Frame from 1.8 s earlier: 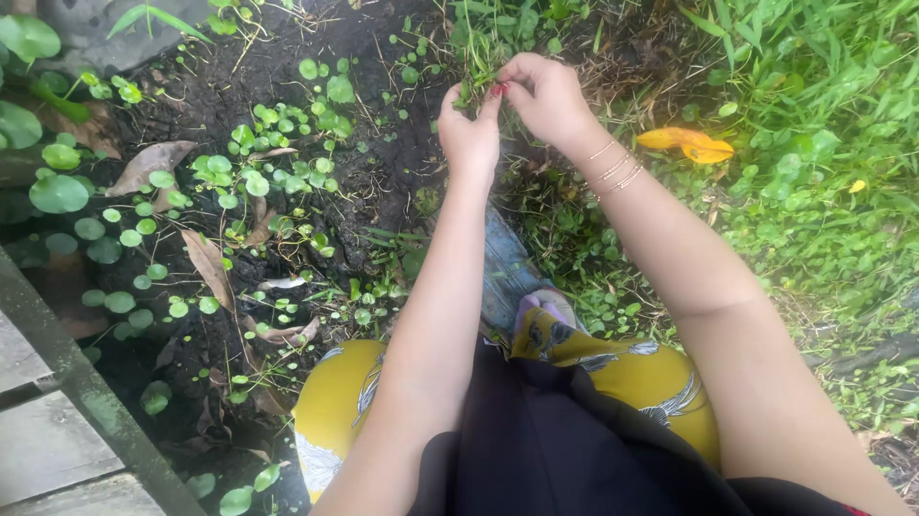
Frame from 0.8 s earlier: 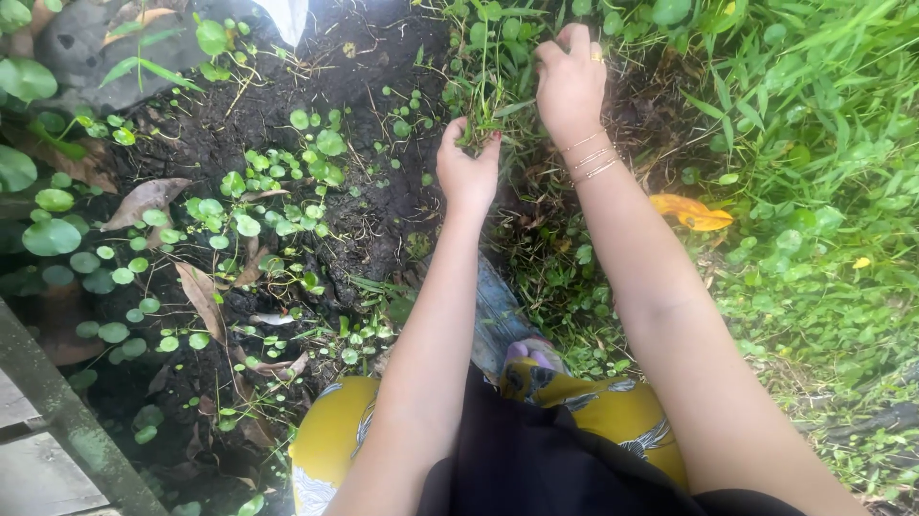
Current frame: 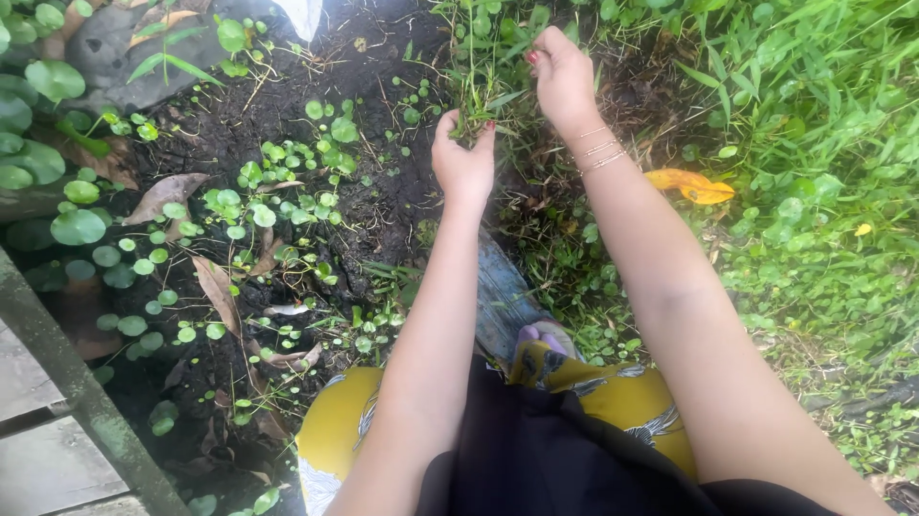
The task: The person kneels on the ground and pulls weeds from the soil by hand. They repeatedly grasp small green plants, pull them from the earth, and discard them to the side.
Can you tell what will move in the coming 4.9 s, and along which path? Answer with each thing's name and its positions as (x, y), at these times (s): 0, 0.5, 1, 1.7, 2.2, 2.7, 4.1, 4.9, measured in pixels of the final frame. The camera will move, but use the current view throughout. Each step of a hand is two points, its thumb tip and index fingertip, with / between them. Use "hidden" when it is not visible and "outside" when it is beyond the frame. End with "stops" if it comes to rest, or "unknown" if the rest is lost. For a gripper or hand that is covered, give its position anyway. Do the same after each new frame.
large bunch of green grassy weeds: (475, 97) (477, 114) (516, 141) (555, 152) (573, 153) (578, 151) (558, 152) (624, 109)
left hand: (489, 126)/(468, 116) (493, 139)/(465, 124) (527, 165)/(498, 140) (567, 179)/(555, 159) (577, 178)/(547, 145) (581, 181)/(566, 155) (568, 179)/(556, 152) (616, 149)/(623, 119)
right hand: (542, 52)/(535, 60) (582, 71)/(571, 78) (539, 157)/(539, 158) (584, 176)/(576, 166) (638, 174)/(643, 131) (635, 161)/(634, 120) (581, 162)/(580, 160) (655, 137)/(661, 102)

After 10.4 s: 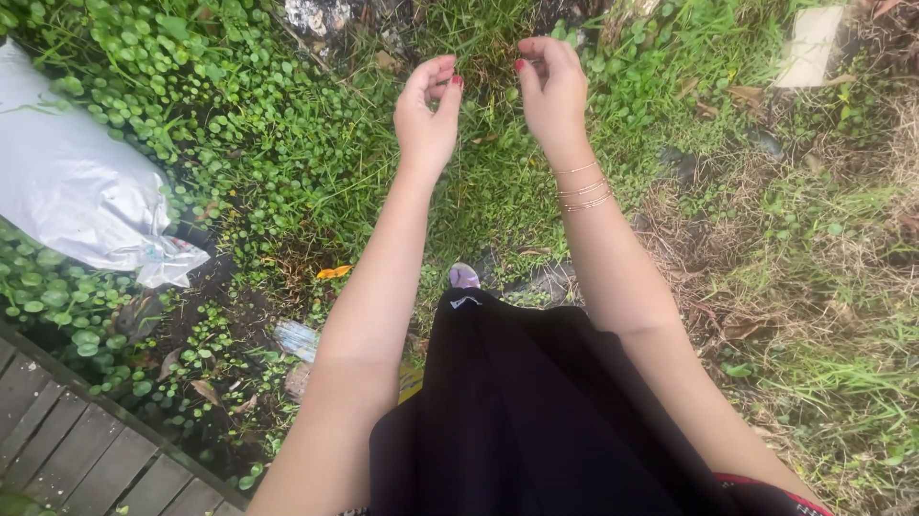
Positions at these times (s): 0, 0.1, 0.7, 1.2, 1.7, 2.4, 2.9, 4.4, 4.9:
left hand: (455, 86)/(451, 61) (445, 102)/(444, 80) (341, 323)/(343, 305) (353, 467)/(357, 459) outside outside outside outside outside/(232, 513)
right hand: (524, 63)/(520, 47) (518, 81)/(512, 68) (399, 309)/(392, 305) (416, 469)/(417, 477) outside outside outside outside outside

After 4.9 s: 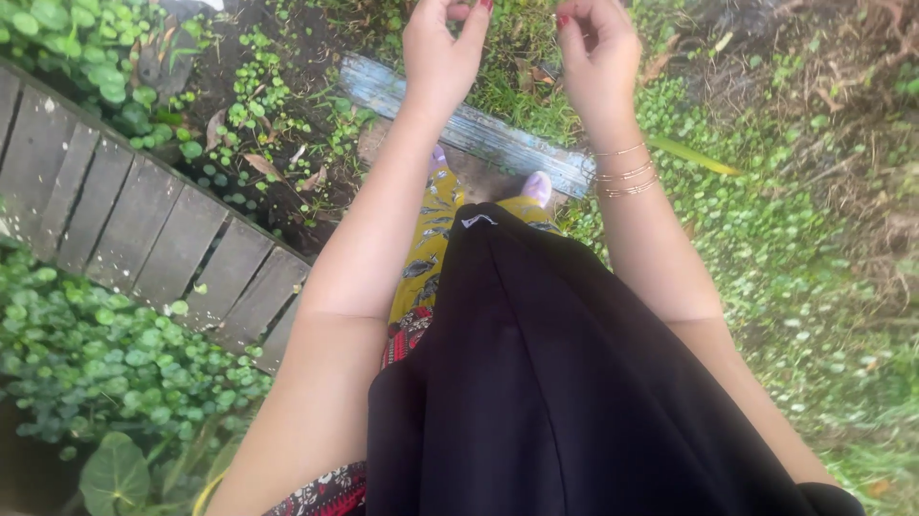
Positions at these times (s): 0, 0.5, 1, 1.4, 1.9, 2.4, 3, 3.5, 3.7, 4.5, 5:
left hand: (483, 3)/outside (468, 71)/(460, 53) (524, 129)/(519, 114) (478, 157)/(472, 152) (402, 240)/(396, 231) (377, 226)/(360, 216) (231, 73)/(211, 52) outside outside outside (321, 3)/outside
right hand: (568, 22)/(559, 17) (575, 27)/(565, 28) (622, 74)/(617, 75) (603, 108)/(598, 113) (515, 143)/(505, 146) (479, 124)/(472, 129) outside outside outside outside outside

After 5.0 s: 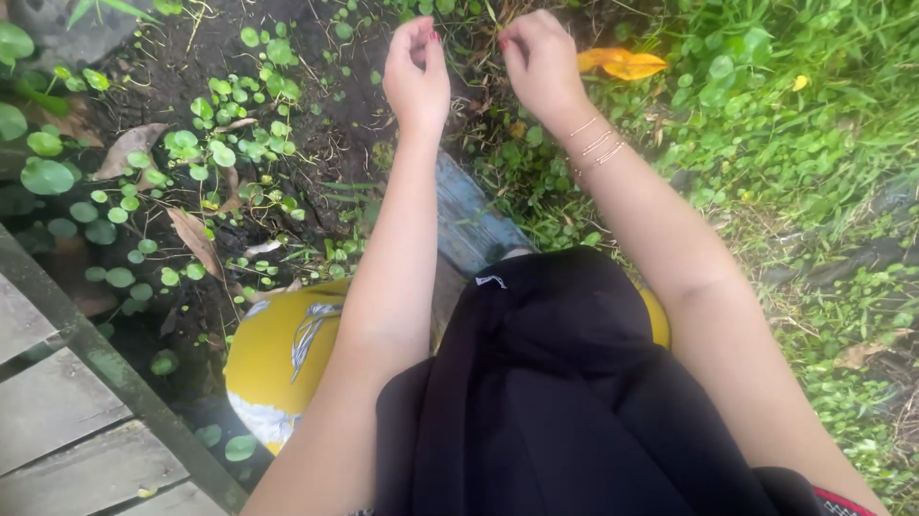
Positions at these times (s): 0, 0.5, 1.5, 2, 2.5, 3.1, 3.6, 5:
small bunch of green grassy weeds: hidden hidden hidden (430, 53) (397, 72) (394, 71) (418, 55) (433, 65)
left hand: (430, 39)/(431, 22) (424, 83)/(424, 71) (459, 76)/(462, 63) (435, 72)/(434, 61) (405, 87)/(405, 82) (403, 89)/(402, 83) (425, 72)/(421, 71) (430, 97)/(429, 90)
right hand: (510, 40)/(505, 45) (462, 82)/(464, 62) (508, 55)/(501, 58) (443, 76)/(440, 79) (452, 68)/(450, 49) (433, 61)/(432, 62) (425, 67)/(427, 63) (452, 55)/(451, 57)

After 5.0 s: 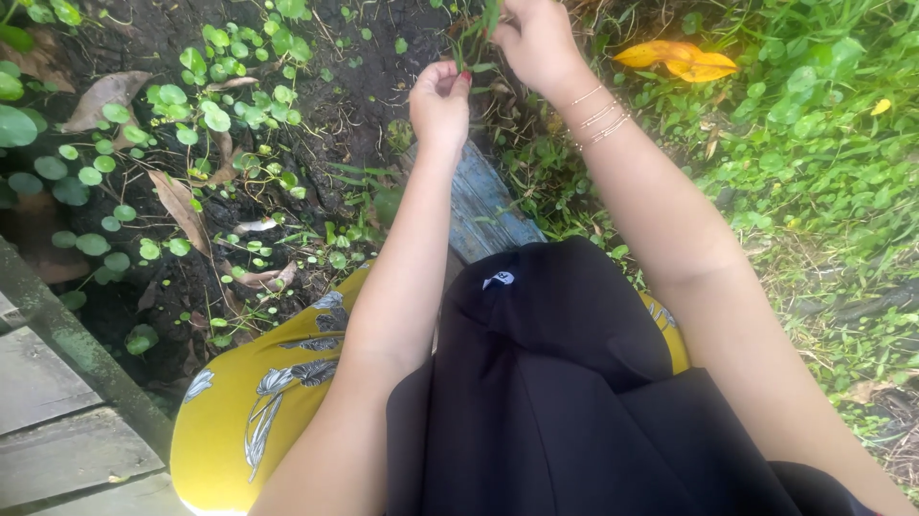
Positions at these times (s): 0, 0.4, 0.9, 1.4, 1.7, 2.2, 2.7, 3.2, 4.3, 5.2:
small bunch of green grassy weeds: (472, 40) (496, 37) (489, 69) (492, 85) (489, 80) (496, 39) (537, 30) (534, 37) (515, 26) (544, 26)
left hand: (464, 77)/(463, 69) (489, 65)/(492, 54) (486, 89)/(479, 82) (490, 109)/(482, 101) (483, 103)/(476, 93) (488, 60)/(484, 47) (538, 67)/(537, 43) (543, 68)/(540, 69) (523, 56)/(518, 66) (550, 54)/(542, 52)
right hand: (497, 30)/(496, 33) (503, 58)/(509, 63) (517, 93)/(514, 90) (513, 151)/(522, 136) (523, 123)/(519, 127) (544, 32)/(560, 32) (555, 56)/(551, 48) (578, 61)/(567, 57) (581, 18)/(581, 12) (628, 4)/(632, 3)

